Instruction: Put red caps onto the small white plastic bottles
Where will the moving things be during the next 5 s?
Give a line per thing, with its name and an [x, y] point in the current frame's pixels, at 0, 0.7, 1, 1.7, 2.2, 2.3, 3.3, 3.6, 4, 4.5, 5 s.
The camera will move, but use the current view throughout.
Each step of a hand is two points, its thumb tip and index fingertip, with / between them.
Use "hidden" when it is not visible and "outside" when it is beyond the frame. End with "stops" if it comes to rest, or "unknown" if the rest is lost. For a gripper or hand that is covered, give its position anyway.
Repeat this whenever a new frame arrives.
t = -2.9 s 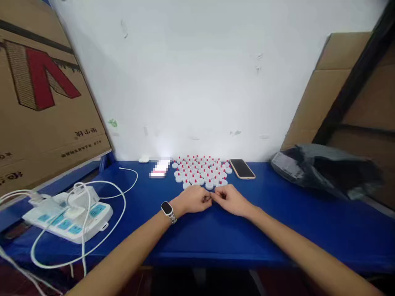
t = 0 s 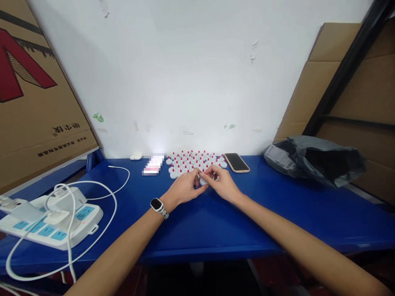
left hand: [207, 185]/[200, 183] [204, 184]/[202, 180] [202, 176]/[200, 179] [202, 173]/[198, 180] [206, 175]/[203, 183] [205, 173]/[202, 183] [206, 175]/[203, 183] [202, 168]/[198, 180] [195, 164]/[195, 167] [198, 169]/[197, 170] [202, 164]/[202, 168]
right hand: [202, 175]/[204, 177] [205, 175]/[206, 175] [207, 174]/[207, 175] [203, 181]/[202, 176] [207, 173]/[206, 175] [207, 173]/[205, 175] [208, 171]/[206, 176] [209, 168]/[207, 171] [205, 175]/[204, 174] [202, 182]/[202, 182] [206, 168]/[203, 165]

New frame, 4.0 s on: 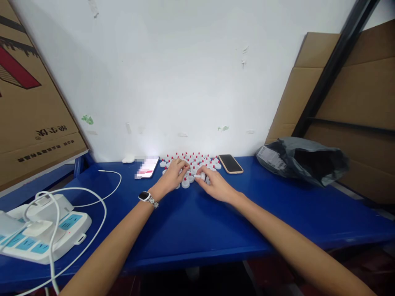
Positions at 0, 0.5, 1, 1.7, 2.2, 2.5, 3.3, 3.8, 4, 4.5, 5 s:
white plastic nozzle top: [199, 177] [196, 186] stops
left hand: [189, 167]/[189, 170] [192, 172]/[191, 173] [196, 167]/[195, 171] [191, 164]/[190, 177] [192, 169]/[192, 168] [189, 180]/[186, 179] [195, 171]/[191, 179] [198, 168]/[193, 181] [190, 162]/[189, 176] [190, 169]/[190, 167] [184, 170]/[182, 173]
right hand: [199, 178]/[198, 176] [196, 185]/[196, 185] [199, 171]/[197, 167] [203, 168]/[201, 175] [199, 171]/[200, 171] [202, 178]/[202, 178] [195, 177]/[194, 175] [199, 168]/[202, 179] [203, 167]/[205, 179] [198, 173]/[197, 168] [187, 185]/[187, 183]

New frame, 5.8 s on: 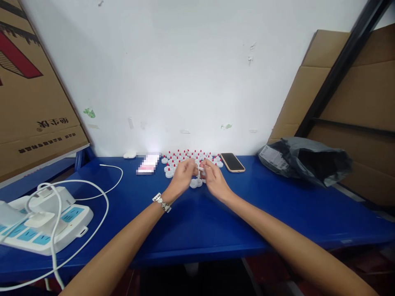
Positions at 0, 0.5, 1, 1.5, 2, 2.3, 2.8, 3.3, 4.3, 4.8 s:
white plastic nozzle top: hidden hidden hidden [192, 164] [200, 162] [205, 161] [195, 168] [179, 190] stops
left hand: [194, 158]/[190, 170] [192, 165]/[192, 164] [178, 176]/[177, 179] [191, 159]/[190, 167] [182, 150]/[182, 162] [195, 163]/[195, 163] [183, 185]/[181, 184] [178, 174]/[176, 175] [185, 174]/[185, 175] [192, 177]/[190, 177]
right hand: [204, 165]/[201, 169] [200, 167]/[200, 165] [186, 174]/[186, 174] [192, 166]/[192, 171] unknown

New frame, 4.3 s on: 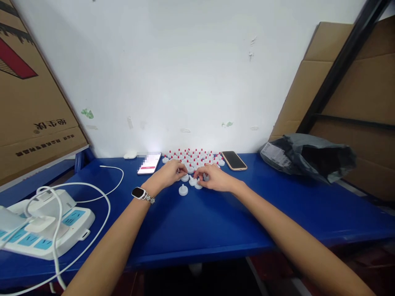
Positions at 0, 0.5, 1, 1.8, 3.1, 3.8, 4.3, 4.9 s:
white plastic nozzle top: hidden hidden hidden hidden [204, 162] [207, 166] [205, 170] hidden
left hand: [187, 173]/[187, 175] [194, 177]/[193, 176] [194, 181]/[195, 180] [192, 179]/[188, 176] [200, 153]/[197, 166] [197, 171]/[194, 169] [200, 185]/[199, 178] [197, 173]/[196, 168]
right hand: [200, 183]/[195, 181] [204, 180]/[200, 182] [201, 177]/[197, 178] [202, 168]/[204, 170] [202, 154]/[205, 158] [207, 171]/[204, 165] [204, 170]/[203, 169] [207, 171]/[207, 172]

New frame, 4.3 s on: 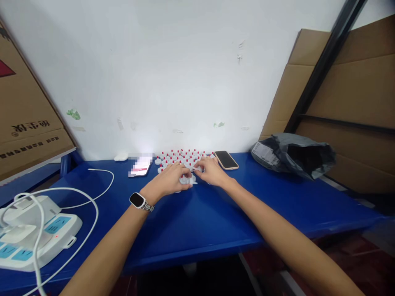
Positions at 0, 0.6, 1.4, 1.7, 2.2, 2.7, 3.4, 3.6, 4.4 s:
left hand: [192, 186]/[191, 179] [189, 174]/[188, 169] [188, 167]/[188, 170] [185, 166]/[185, 168] [190, 165]/[188, 168] [186, 161]/[183, 170] [185, 165]/[182, 170] [184, 166]/[183, 170] [177, 165]/[177, 168]
right hand: [196, 170]/[195, 169] [199, 171]/[199, 173] [200, 179]/[198, 178] [191, 165]/[193, 163] [193, 167]/[189, 164] [190, 167]/[188, 164] [196, 163]/[196, 162] [193, 163]/[192, 163] [181, 167]/[183, 166]

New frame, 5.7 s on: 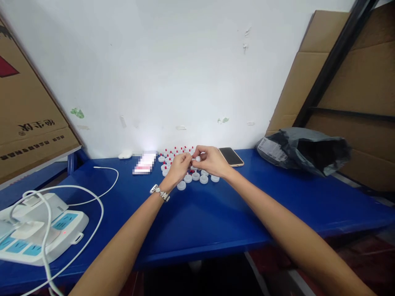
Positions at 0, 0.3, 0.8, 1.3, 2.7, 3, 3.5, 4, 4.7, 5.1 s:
white plastic nozzle top: [197, 159] [199, 159] [203, 165] [200, 163] [197, 157] [201, 160] hidden hidden hidden hidden
left hand: [192, 155]/[188, 164] [194, 156]/[190, 164] [201, 155]/[194, 167] [199, 154]/[193, 166] [198, 156]/[192, 168] [186, 147]/[183, 158] [179, 159]/[179, 162] [179, 164]/[178, 164] [176, 161]/[176, 161] [189, 156]/[187, 162]
right hand: [195, 164]/[195, 161] [195, 164]/[199, 161] [195, 163]/[204, 161] [193, 161]/[197, 163] [198, 160]/[196, 153] [200, 157]/[198, 152] [191, 157]/[192, 157] [187, 161]/[187, 162] [182, 163]/[182, 161] [190, 153]/[191, 162]

